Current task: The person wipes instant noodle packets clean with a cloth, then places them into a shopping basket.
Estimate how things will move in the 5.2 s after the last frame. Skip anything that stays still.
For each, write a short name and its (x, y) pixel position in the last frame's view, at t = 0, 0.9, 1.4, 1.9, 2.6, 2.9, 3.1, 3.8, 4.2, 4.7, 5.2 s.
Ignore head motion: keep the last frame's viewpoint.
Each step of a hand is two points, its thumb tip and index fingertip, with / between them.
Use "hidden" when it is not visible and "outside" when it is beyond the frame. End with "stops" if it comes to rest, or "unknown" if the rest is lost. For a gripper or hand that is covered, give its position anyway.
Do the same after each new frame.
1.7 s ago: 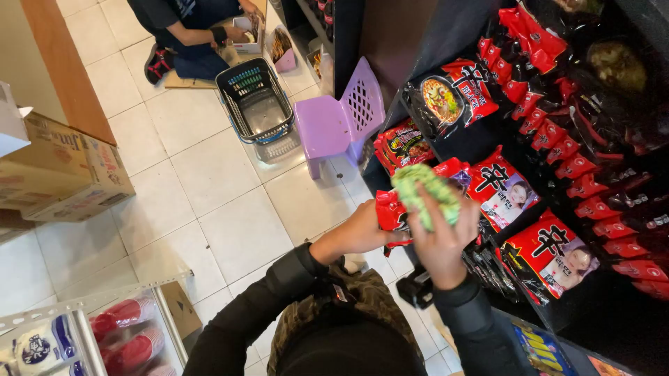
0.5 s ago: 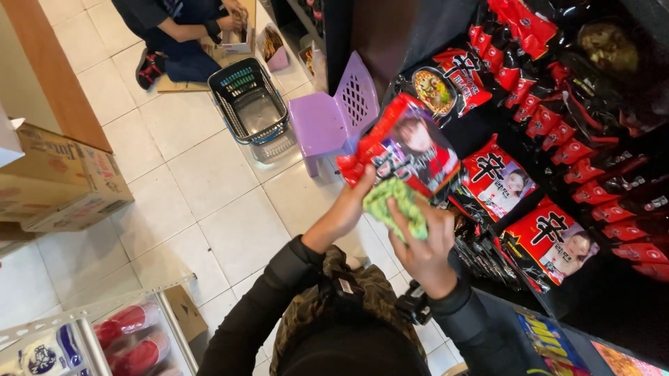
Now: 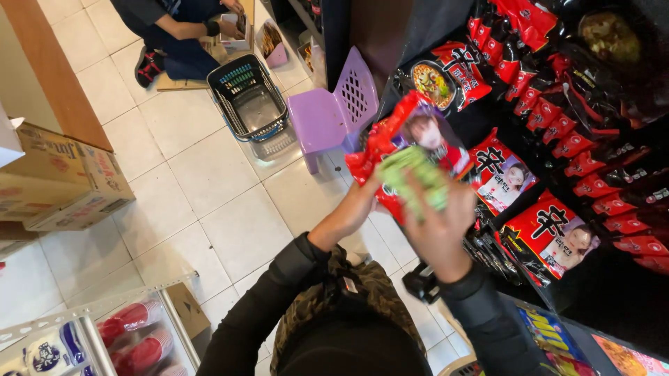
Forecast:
green cleaning cloth: (414, 180) (474, 173) (433, 210) (424, 186) (441, 157) (379, 193) (421, 164) (433, 162) (395, 184) (441, 158) (435, 183)
red Shin Ramyun noodle packet: (410, 155) (384, 170) (396, 192) (397, 173) (395, 192) (402, 183) (385, 204) (392, 203) (397, 177) (391, 181) (382, 163)
left hand: (376, 167)/(394, 164) (342, 165)/(364, 161) (369, 165)/(373, 158) (397, 196)/(390, 151) (386, 211)/(393, 167) (383, 222)/(393, 191) (376, 227)/(389, 183) (379, 228)/(399, 189) (375, 184)/(393, 174) (363, 163)/(394, 164) (347, 151)/(382, 147)
right hand: (416, 195)/(417, 166) (494, 159)/(476, 151) (401, 228)/(416, 176) (387, 209)/(418, 174) (432, 178)/(445, 148) (381, 213)/(369, 193) (415, 188)/(411, 163) (426, 185)/(425, 163) (392, 207)/(395, 182) (432, 183)/(437, 157) (420, 209)/(425, 186)

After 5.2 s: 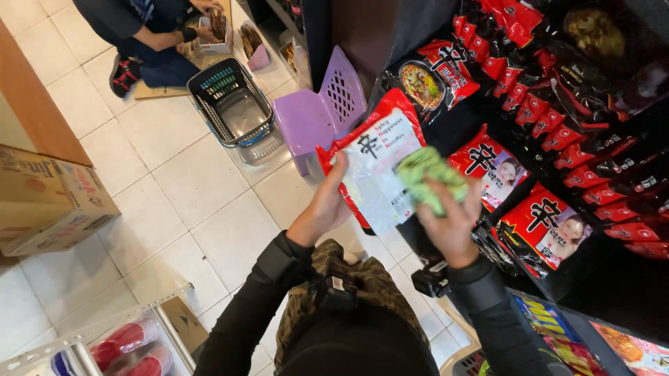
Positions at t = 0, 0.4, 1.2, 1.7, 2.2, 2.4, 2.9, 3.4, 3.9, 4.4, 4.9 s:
green cleaning cloth: (431, 179) (378, 210) (464, 234) outside outside outside outside outside outside (531, 372) (509, 271)
red Shin Ramyun noodle packet: (376, 162) (379, 148) (436, 201) (547, 341) outside outside outside outside outside stops
left hand: (340, 152)/(375, 146) (338, 146)/(374, 142) (421, 187)/(452, 191) (497, 346)/(530, 310) outside/(530, 370) outside outside/(527, 369) (509, 372)/(513, 359) outside (458, 244)/(455, 241) (457, 178)/(446, 184)
right hand: (417, 205)/(421, 183) (377, 233)/(375, 209) (417, 271)/(467, 235) outside outside outside outside outside outside outside/(544, 365) (516, 273)/(534, 269)

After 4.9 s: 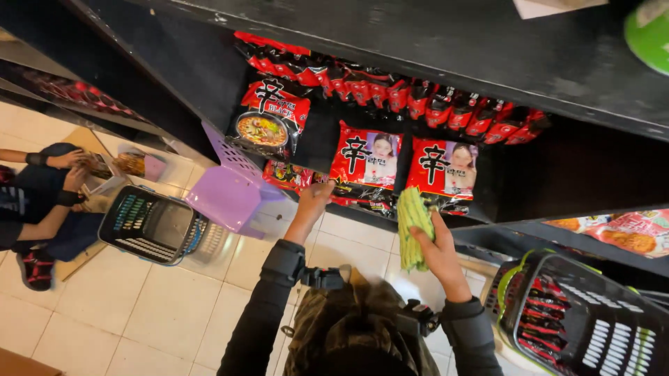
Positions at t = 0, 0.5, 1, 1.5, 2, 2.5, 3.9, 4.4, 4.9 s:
green cleaning cloth: (414, 227) (395, 170) (352, 190) (378, 182) (417, 172) (361, 210) (362, 210) (434, 204) (435, 205)
red Shin Ramyun noodle packet: (367, 162) (367, 162) (365, 184) (365, 195) (361, 206) (359, 180) (367, 171) (350, 170) (378, 202)
left hand: (332, 182)/(332, 190) (343, 193)/(332, 188) (356, 208)/(354, 187) (354, 222)/(347, 183) (350, 234)/(341, 193) (331, 192)/(345, 187) (337, 178)/(356, 184) (307, 170)/(328, 162) (360, 218)/(364, 190)
right hand: (416, 227)/(432, 211) (391, 186)/(399, 166) (347, 207)/(350, 184) (374, 193)/(383, 173) (405, 180)/(414, 167) (365, 232)/(364, 208) (368, 227)/(363, 204) (428, 217)/(434, 201) (437, 206)/(422, 191)

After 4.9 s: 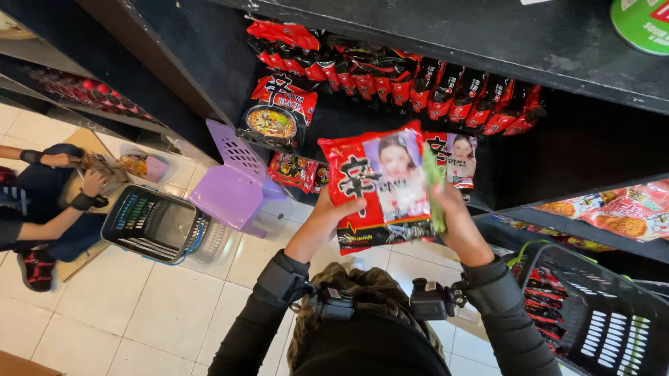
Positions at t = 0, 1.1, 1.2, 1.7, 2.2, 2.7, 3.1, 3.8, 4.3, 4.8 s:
green cleaning cloth: (433, 188) (394, 181) (373, 202) (415, 169) (412, 171) (425, 175) (389, 206) (382, 214) (422, 189) (444, 170)
red Shin Ramyun noodle packet: (378, 188) (378, 207) (391, 191) (383, 211) (381, 213) (388, 213) (384, 178) (378, 164) (376, 170) (380, 180)
left hand: (363, 202)/(364, 177) (383, 217)/(386, 192) (380, 218)/(385, 194) (385, 228)/(391, 196) (383, 230)/(386, 197) (382, 200)/(397, 196) (357, 183)/(380, 182) (338, 169)/(362, 160) (339, 166)/(371, 159) (341, 172)/(370, 170)
right hand: (435, 188)/(420, 176) (397, 206)/(397, 177) (380, 227)/(366, 195) (418, 190)/(417, 164) (413, 192)/(416, 171) (417, 201)/(426, 174) (386, 228)/(382, 200) (382, 236)/(377, 212) (417, 213)/(420, 187) (434, 188)/(443, 166)

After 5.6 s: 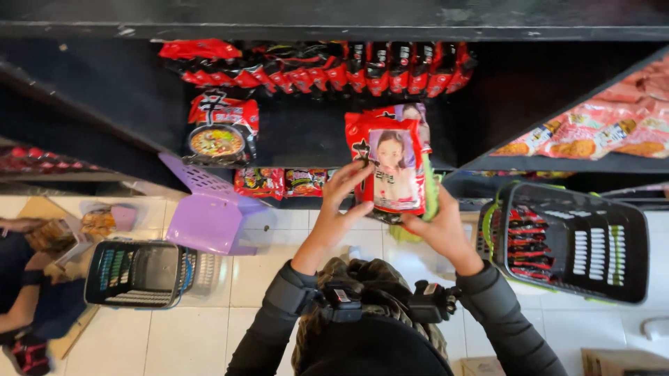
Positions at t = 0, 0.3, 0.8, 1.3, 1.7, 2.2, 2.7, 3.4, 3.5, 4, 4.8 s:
green cleaning cloth: (423, 204) (460, 234) (495, 285) (521, 301) (557, 287) (561, 243) (537, 225) (545, 227) (522, 217) (452, 164) (432, 144)
red Shin Ramyun noodle packet: (387, 165) (432, 181) (479, 229) (519, 248) (548, 241) (545, 211) (524, 193) (550, 210) stops
red Shin Ramyun noodle packet: (402, 123) (402, 123) (402, 123) (402, 123) (402, 123) (402, 123) (402, 123) (402, 123) (402, 123) (402, 123) (397, 150)
left hand: (373, 208)/(369, 169) (396, 222)/(386, 192) (437, 257)/(438, 239) (476, 266)/(473, 257) (497, 258)/(498, 253) (504, 229)/(495, 222) (497, 220)/(491, 209) (430, 183)/(431, 185) (397, 177)/(398, 178) (382, 163)/(379, 165) (366, 179)/(367, 182)
right hand: (402, 219)/(412, 186) (449, 225)/(452, 202) (488, 268)/(492, 258) (522, 288)/(524, 277) (557, 272)/(554, 259) (555, 232)/(562, 230) (532, 216)/(544, 216) (543, 224)/(542, 221) (519, 216)/(516, 209) (440, 173)/(460, 148) (419, 164)/(434, 138)

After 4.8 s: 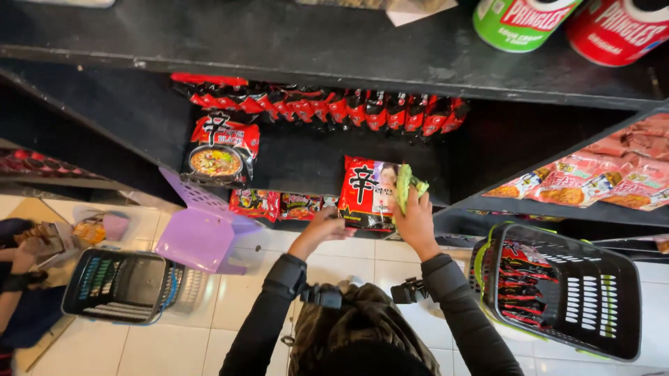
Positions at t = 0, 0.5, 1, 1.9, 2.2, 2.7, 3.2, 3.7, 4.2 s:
green cleaning cloth: (408, 188) (397, 196) (349, 218) (366, 201) (389, 187) (346, 208) (329, 245) (356, 215) (387, 211)
red Shin Ramyun noodle packet: (373, 192) (367, 205) (376, 204) (349, 223) (346, 227) (325, 199) (329, 192) (337, 205) (331, 209)
left hand: (343, 218)/(345, 221) (362, 218)/(361, 204) (367, 235)/(367, 217) (352, 246)/(350, 226) (349, 247)/(345, 221) (306, 213)/(312, 200) (298, 207)/(319, 196) (311, 216)/(328, 202) (294, 215)/(318, 202)
right hand: (395, 207)/(410, 183) (394, 215)/(400, 193) (346, 237)/(345, 213) (367, 221)/(365, 199) (378, 201)/(386, 183) (349, 229)/(333, 209) (340, 255)/(326, 241) (367, 235)/(355, 215) (384, 229)/(376, 212)

